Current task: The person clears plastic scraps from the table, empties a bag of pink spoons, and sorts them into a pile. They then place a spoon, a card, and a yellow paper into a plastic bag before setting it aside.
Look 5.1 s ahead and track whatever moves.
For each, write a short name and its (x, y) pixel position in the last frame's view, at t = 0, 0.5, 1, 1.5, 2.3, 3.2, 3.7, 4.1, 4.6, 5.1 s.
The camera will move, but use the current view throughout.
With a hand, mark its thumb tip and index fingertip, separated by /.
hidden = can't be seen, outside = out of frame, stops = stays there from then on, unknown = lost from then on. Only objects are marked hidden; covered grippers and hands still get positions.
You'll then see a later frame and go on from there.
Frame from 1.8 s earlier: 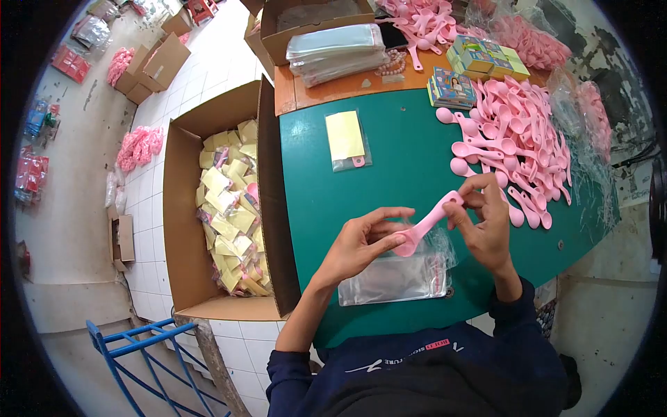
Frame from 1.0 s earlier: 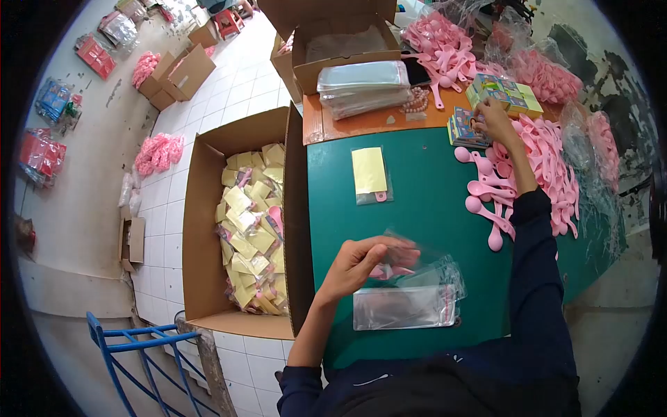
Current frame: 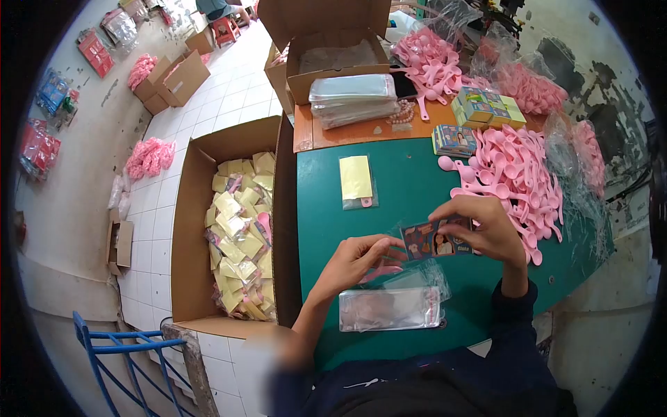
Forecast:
pink plastic spoon: (380, 272) (391, 280) (398, 277) (372, 295) (393, 274) (382, 277) (387, 277) (388, 277) (388, 277) (393, 285)
clear plastic bag: (388, 256) (405, 270) (406, 276) (384, 282) (392, 268) (364, 260) (366, 261) (368, 257) (373, 254) (376, 263)
picture card with yellow back: (436, 239) (425, 274) (410, 281) (387, 275) (383, 267) (360, 256) (363, 257) (366, 252) (372, 249) (375, 259)
left hand: (389, 239)/(402, 247) (405, 256)/(405, 261) (411, 263)/(415, 246) (396, 272)/(380, 225) (368, 279)/(360, 237) (367, 302)/(349, 263) (365, 301)/(354, 267) (363, 289)/(357, 261) (366, 285)/(379, 283) (368, 300)/(365, 292)
right hand: (445, 229)/(437, 213) (432, 255)/(425, 243) (424, 266)/(426, 256) (407, 274)/(403, 260) (413, 259)/(415, 253) (375, 324)/(376, 308) (374, 321)/(376, 309) (392, 326)/(395, 315) (437, 274)/(436, 249) (399, 292)/(400, 285)

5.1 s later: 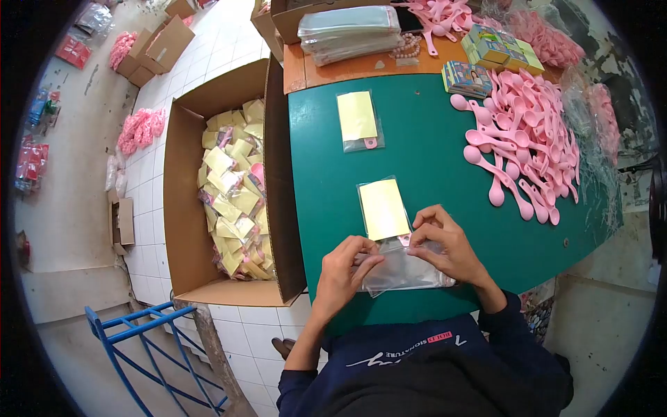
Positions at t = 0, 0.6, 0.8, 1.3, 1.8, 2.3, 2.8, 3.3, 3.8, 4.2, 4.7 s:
pink plastic spoon: (404, 239) (402, 240) (401, 239) (403, 231) (388, 144) stops
clear plastic bag: (385, 215) (380, 212) (379, 212) (378, 207) (380, 119) stops
picture card with yellow back: (384, 210) (380, 208) (379, 207) (377, 203) (380, 113) stops
pink plastic spoon: (490, 168) (490, 168) (490, 168) (490, 168) (499, 168) (463, 218) (448, 207) (421, 235) (379, 236) (366, 237) (371, 237)
clear plastic bag: hidden hidden hidden hidden (428, 225) (414, 237) (418, 234) (417, 232) (382, 215) (379, 212) (386, 214)
left hand: (377, 258)/(373, 249) (375, 243)/(366, 237) (372, 241)/(361, 231) (374, 233)/(367, 203) (417, 233)/(419, 211) (407, 230)/(402, 222) (407, 233)/(405, 215) (416, 228)/(419, 199) (366, 195)/(393, 196) (357, 193)/(382, 196) (364, 193)/(387, 195)
right hand: (413, 250)/(414, 242) (407, 231)/(413, 224) (405, 231)/(413, 226) (420, 219)/(416, 194) (512, 184)/(517, 172) (494, 199)/(500, 184) (483, 194)/(491, 179) (445, 213)/(450, 196) (467, 82)/(451, 83) (480, 72)/(487, 74) (494, 65)/(498, 57)

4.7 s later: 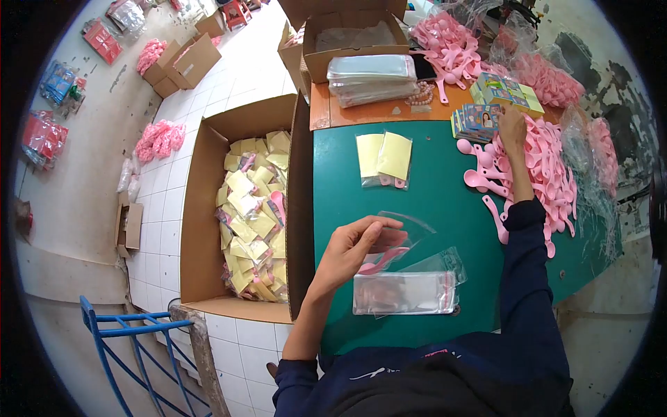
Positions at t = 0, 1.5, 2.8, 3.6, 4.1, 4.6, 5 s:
pink plastic spoon: (381, 261) (396, 260) (409, 254) (409, 254) (414, 255) (411, 261) (407, 262)
clear plastic bag: (396, 242) (404, 245) (397, 226) (397, 234) (397, 237) (393, 237) (391, 238)
picture card with yellow back: (482, 117) (400, 249) (397, 221) (397, 228) (396, 232) (393, 232) (391, 234)
left hand: (379, 222)/(398, 226) (374, 268)/(368, 218) (372, 286)/(372, 263) (388, 269)/(398, 261) (385, 277)/(398, 263) (388, 272)/(383, 269) (385, 266)/(377, 259)
right hand: (498, 112)/(502, 104) (425, 243)/(439, 239) (393, 283)/(396, 277) (561, 181)/(559, 173) (417, 274)/(422, 260) (420, 262)/(420, 262) (416, 256)/(422, 253)

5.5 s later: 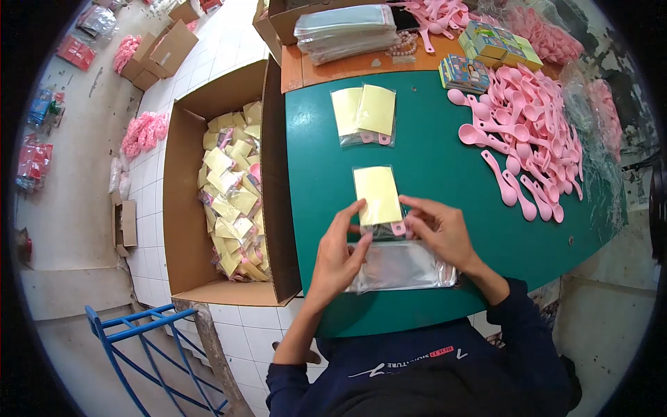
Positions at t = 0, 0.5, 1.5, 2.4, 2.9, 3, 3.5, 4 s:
pink plastic spoon: (398, 227) (379, 140) stops
clear plastic bag: (378, 201) (372, 114) stops
picture card with yellow back: (377, 195) (372, 108) stops
pink plastic spoon: (487, 140) (484, 141) (449, 174) (400, 219) (373, 219) (373, 220) (376, 224) (379, 233)
clear plastic bag: hidden (438, 215) (424, 208) (403, 202) (394, 201) (393, 200) (392, 213) (397, 222)
picture card with yellow back: (465, 72) (465, 72) (465, 72) (465, 72) (465, 71) (469, 67) (437, 181) (453, 198)
left hand: (370, 235)/(363, 200) (426, 213)/(418, 198) (412, 210)/(407, 185) (401, 196)/(417, 203) (378, 182)/(397, 181) (377, 179)/(396, 179) (387, 188)/(402, 189) (395, 202)/(409, 200)
right hand: (409, 221)/(402, 203) (501, 152)/(502, 143) (486, 160)/(480, 145) (438, 189)/(430, 181) (481, 62)/(488, 61) (487, 62)/(492, 60) (466, 163)/(461, 153) (479, 177)/(476, 165)

